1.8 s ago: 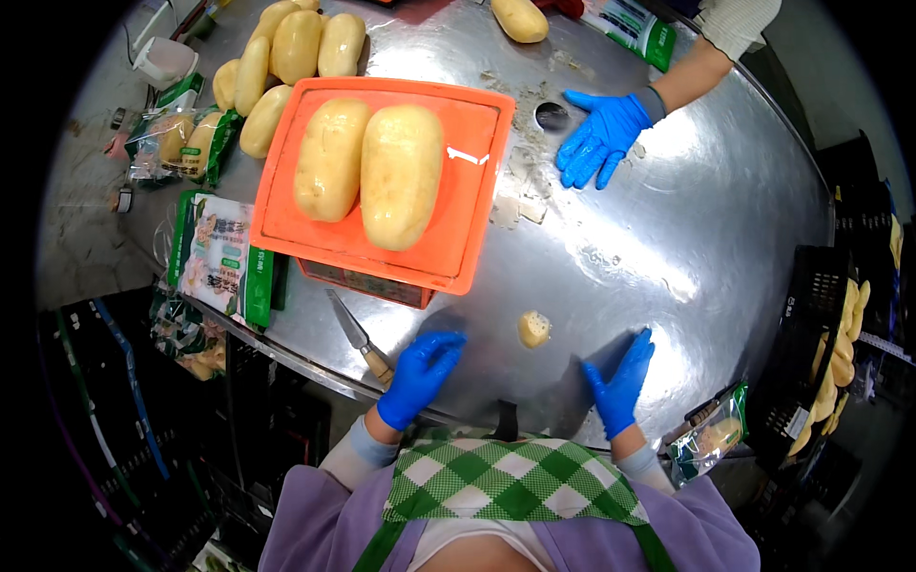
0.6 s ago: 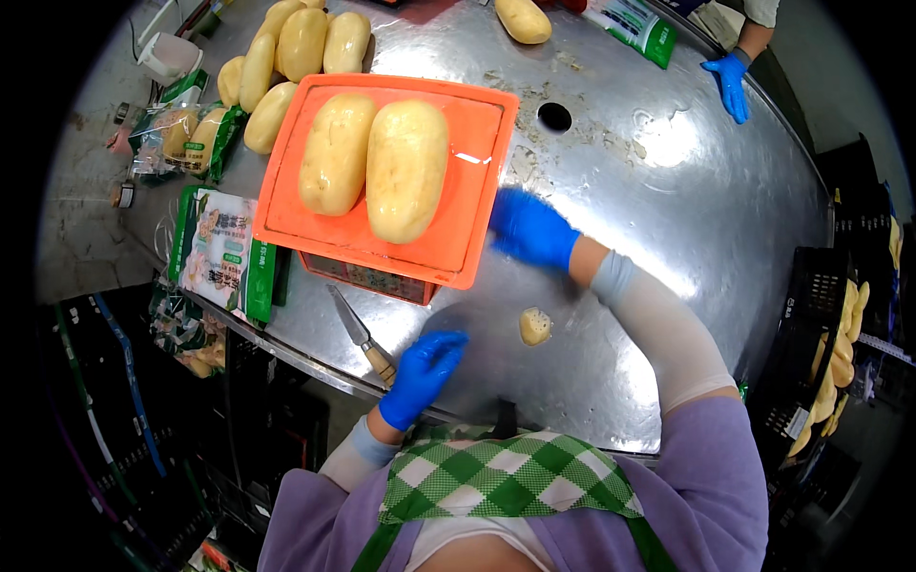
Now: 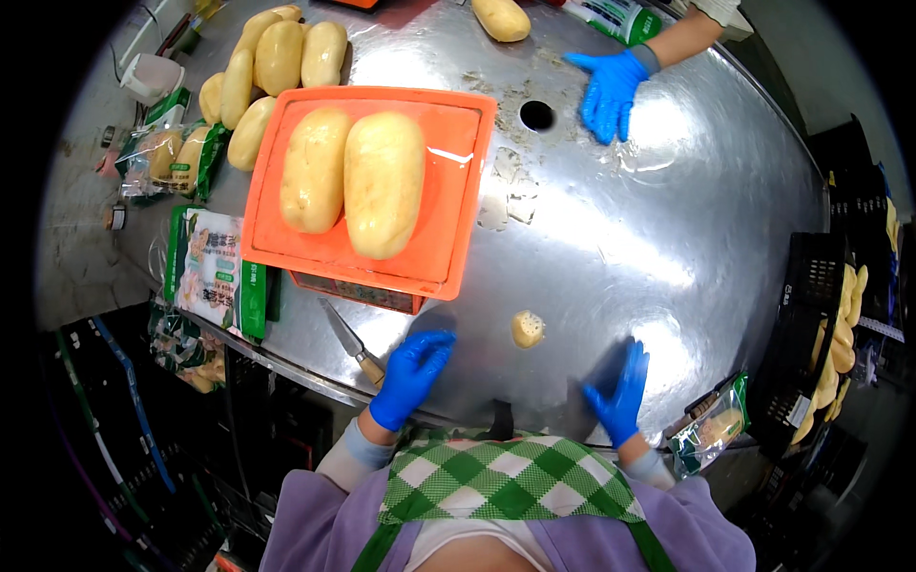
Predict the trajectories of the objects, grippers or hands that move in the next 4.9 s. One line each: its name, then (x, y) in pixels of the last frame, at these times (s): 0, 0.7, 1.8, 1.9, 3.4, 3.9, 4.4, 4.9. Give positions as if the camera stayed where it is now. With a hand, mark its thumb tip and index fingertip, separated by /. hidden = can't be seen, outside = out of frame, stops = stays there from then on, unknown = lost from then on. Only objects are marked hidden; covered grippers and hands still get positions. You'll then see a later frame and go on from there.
left hand: (443, 353)/(447, 338) (443, 357)/(448, 340) (445, 364)/(448, 349) (445, 363)/(449, 348) (339, 345)/(337, 328) (317, 333)/(317, 328) stops
right hand: (584, 381)/(632, 339) (539, 173)/(587, 155) (632, 239)/(637, 216) (646, 262)/(654, 240) (546, 257)/(583, 227) (621, 365)/(664, 368) (555, 191)/(608, 173) (571, 286)/(615, 258)

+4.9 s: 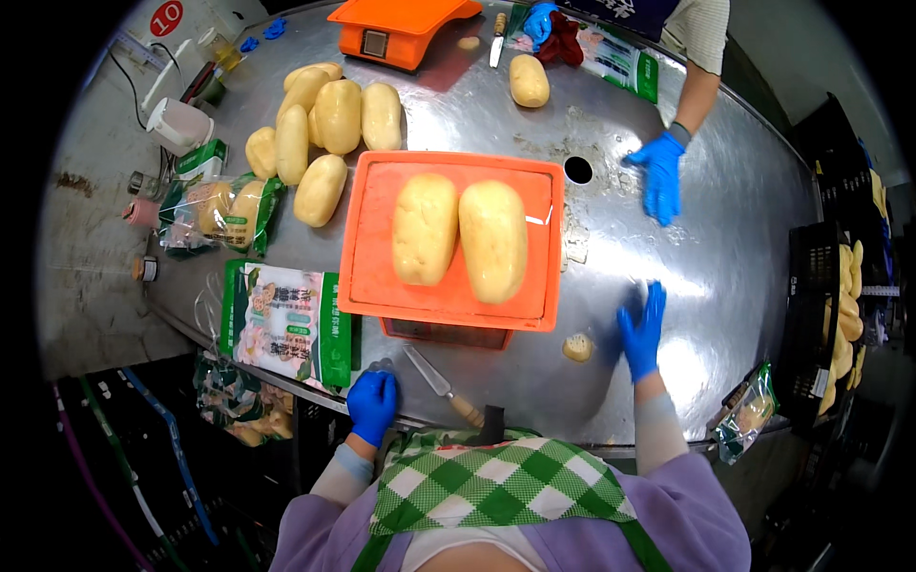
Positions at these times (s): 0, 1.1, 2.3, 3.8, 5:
right hand: (618, 312)/(650, 283) (562, 240)/(570, 209) (575, 279)/(573, 240) (708, 284)/(723, 283) (677, 319)/(682, 313)

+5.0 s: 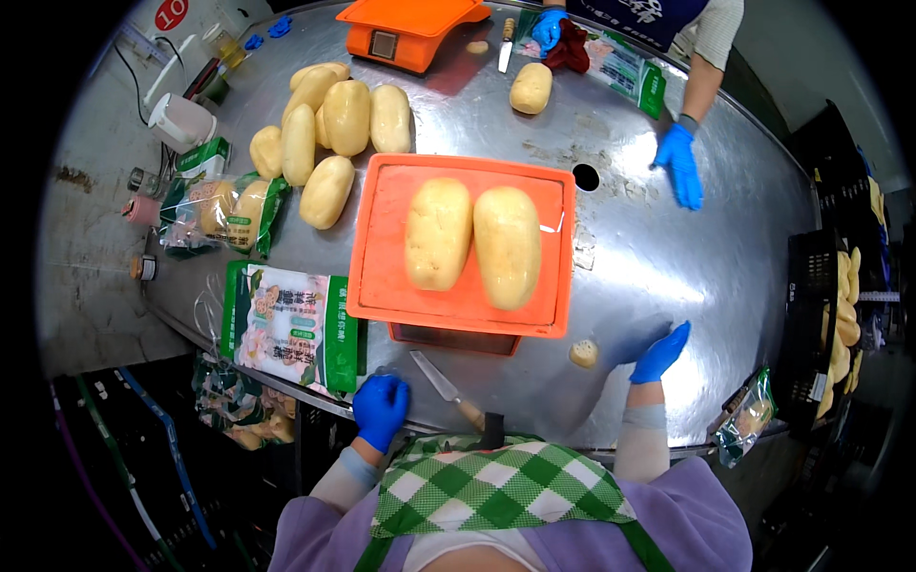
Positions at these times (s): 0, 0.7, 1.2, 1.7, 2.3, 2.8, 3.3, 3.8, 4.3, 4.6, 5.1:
right hand: (678, 325)/(683, 319) (632, 211)/(609, 194) (574, 231)/(558, 235) (584, 199)/(584, 182) (633, 333)/(678, 319) (579, 186)/(608, 165) (718, 283)/(724, 303) (617, 181)/(621, 166) (694, 196)/(701, 201) (617, 147)/(615, 135) (632, 271)/(638, 251)

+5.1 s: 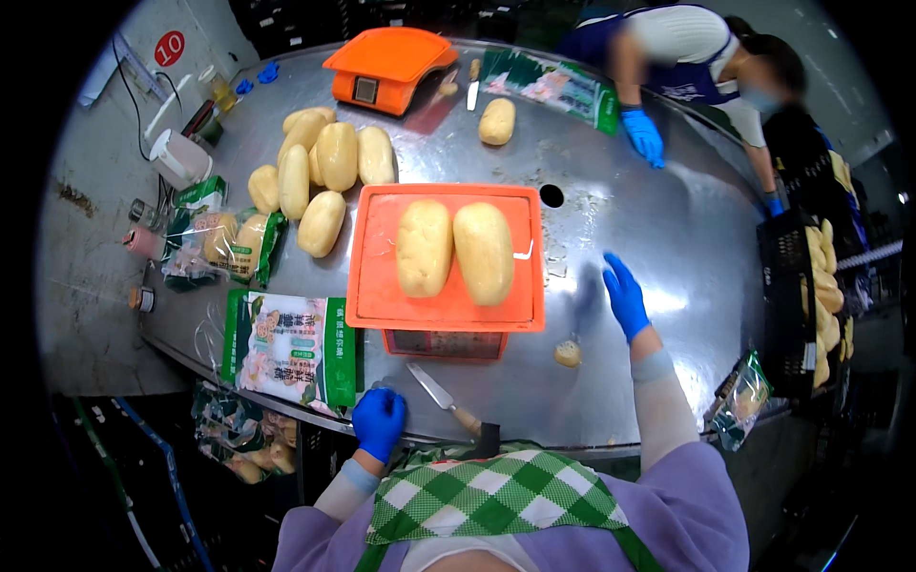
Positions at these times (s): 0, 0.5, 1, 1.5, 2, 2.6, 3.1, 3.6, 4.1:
right hand: (604, 274)/(608, 256) (623, 392)/(653, 375) (619, 392)/(649, 378) unknown

